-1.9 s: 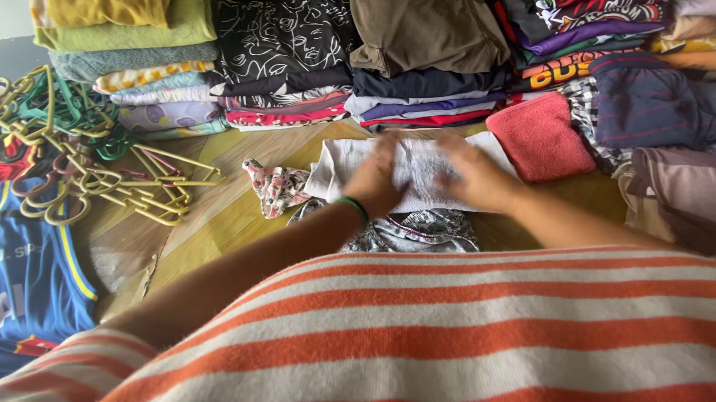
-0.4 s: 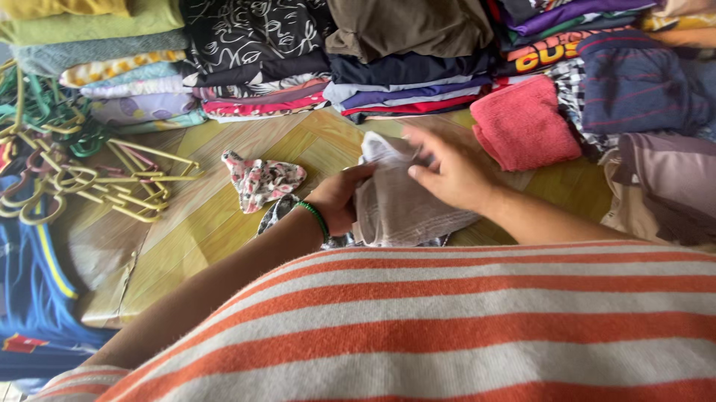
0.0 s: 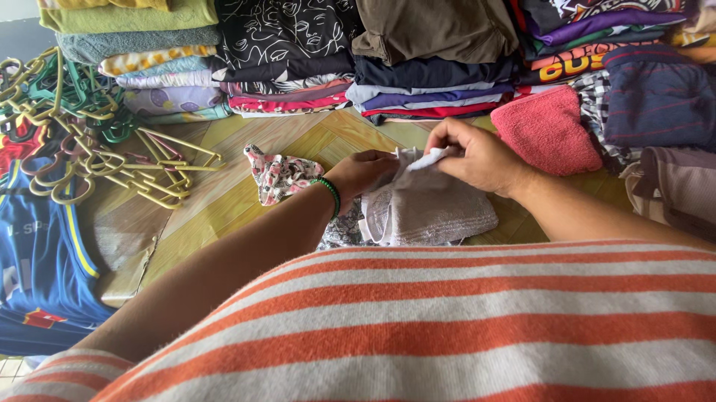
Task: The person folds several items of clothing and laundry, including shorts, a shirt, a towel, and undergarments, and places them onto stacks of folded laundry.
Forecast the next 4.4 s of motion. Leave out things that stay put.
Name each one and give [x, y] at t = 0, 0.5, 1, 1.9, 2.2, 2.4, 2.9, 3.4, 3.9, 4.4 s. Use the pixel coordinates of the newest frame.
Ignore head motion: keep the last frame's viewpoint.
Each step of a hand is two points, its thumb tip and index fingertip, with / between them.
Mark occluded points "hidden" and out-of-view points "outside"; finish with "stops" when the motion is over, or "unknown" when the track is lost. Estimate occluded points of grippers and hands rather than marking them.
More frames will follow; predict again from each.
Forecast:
small white towel: [425, 203] [432, 203] [440, 151] [414, 194] [394, 178] [402, 169] [416, 166] [389, 119] [403, 94] [424, 28]
left hand: [396, 162]/[401, 163] [402, 183]/[385, 182] [341, 96]/[338, 92] [392, 168]/[387, 160] [384, 134]/[381, 133] [389, 127]/[385, 123] [411, 122]/[416, 118] [316, 14]/[314, 14] [274, 32]/[273, 31] unknown
right hand: [434, 165]/[429, 152] [468, 185]/[454, 183] [589, 100]/[594, 98] [421, 159]/[420, 151] [407, 146]/[407, 136] [432, 124]/[435, 111] [452, 115]/[458, 107] [486, 150]/[468, 143] [543, 56]/[540, 44] outside

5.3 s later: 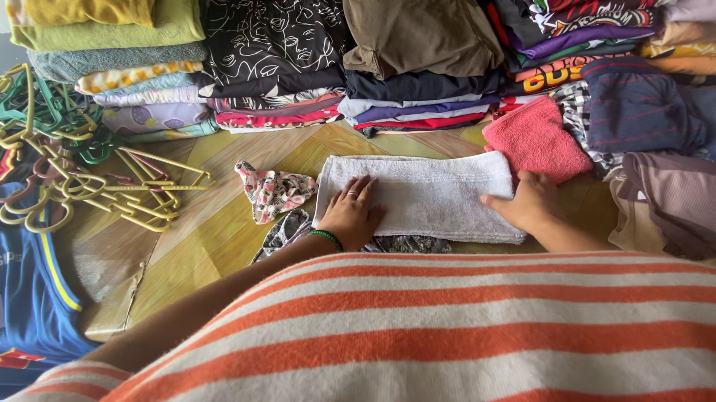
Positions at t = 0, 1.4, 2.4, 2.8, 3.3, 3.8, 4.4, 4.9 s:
small white towel: [420, 198] [397, 178] [579, 123] [580, 122] [531, 143] stops
gray floral underwear: [375, 242] [375, 242] [375, 242] [375, 242] [369, 244] [357, 205] [382, 196] [375, 208]
left hand: [386, 207]/[374, 176] [358, 174]/[339, 149] [535, 143]/[524, 148] [503, 157]/[490, 154] [338, 233]/[336, 228] [288, 170]/[285, 151] [309, 169]/[313, 160] [410, 127]/[389, 126]
right hand: [486, 197]/[521, 178] [423, 158]/[406, 158] [561, 132]/[569, 100] [524, 159]/[526, 120] [418, 250]/[399, 245] [436, 152]/[433, 149] [457, 139]/[444, 129] [407, 111]/[389, 103]

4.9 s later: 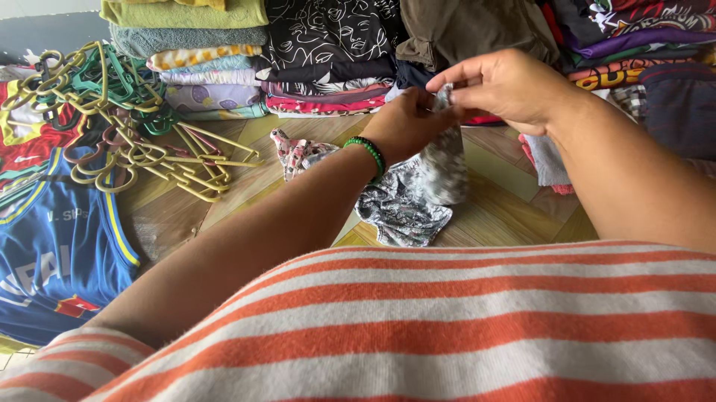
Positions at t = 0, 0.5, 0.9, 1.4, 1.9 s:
gray floral underwear: [420, 184] [402, 133] [408, 164] [415, 148] [398, 185]
left hand: [455, 114]/[432, 114] [405, 1]/[417, 9] [332, 62]/[332, 56] [302, 140]/[299, 148] [377, 159]/[376, 142]
right hand: [453, 98]/[435, 90] [451, 71]/[431, 75] [496, 107]/[497, 108] [537, 136]/[538, 139] [446, 160]/[448, 135]

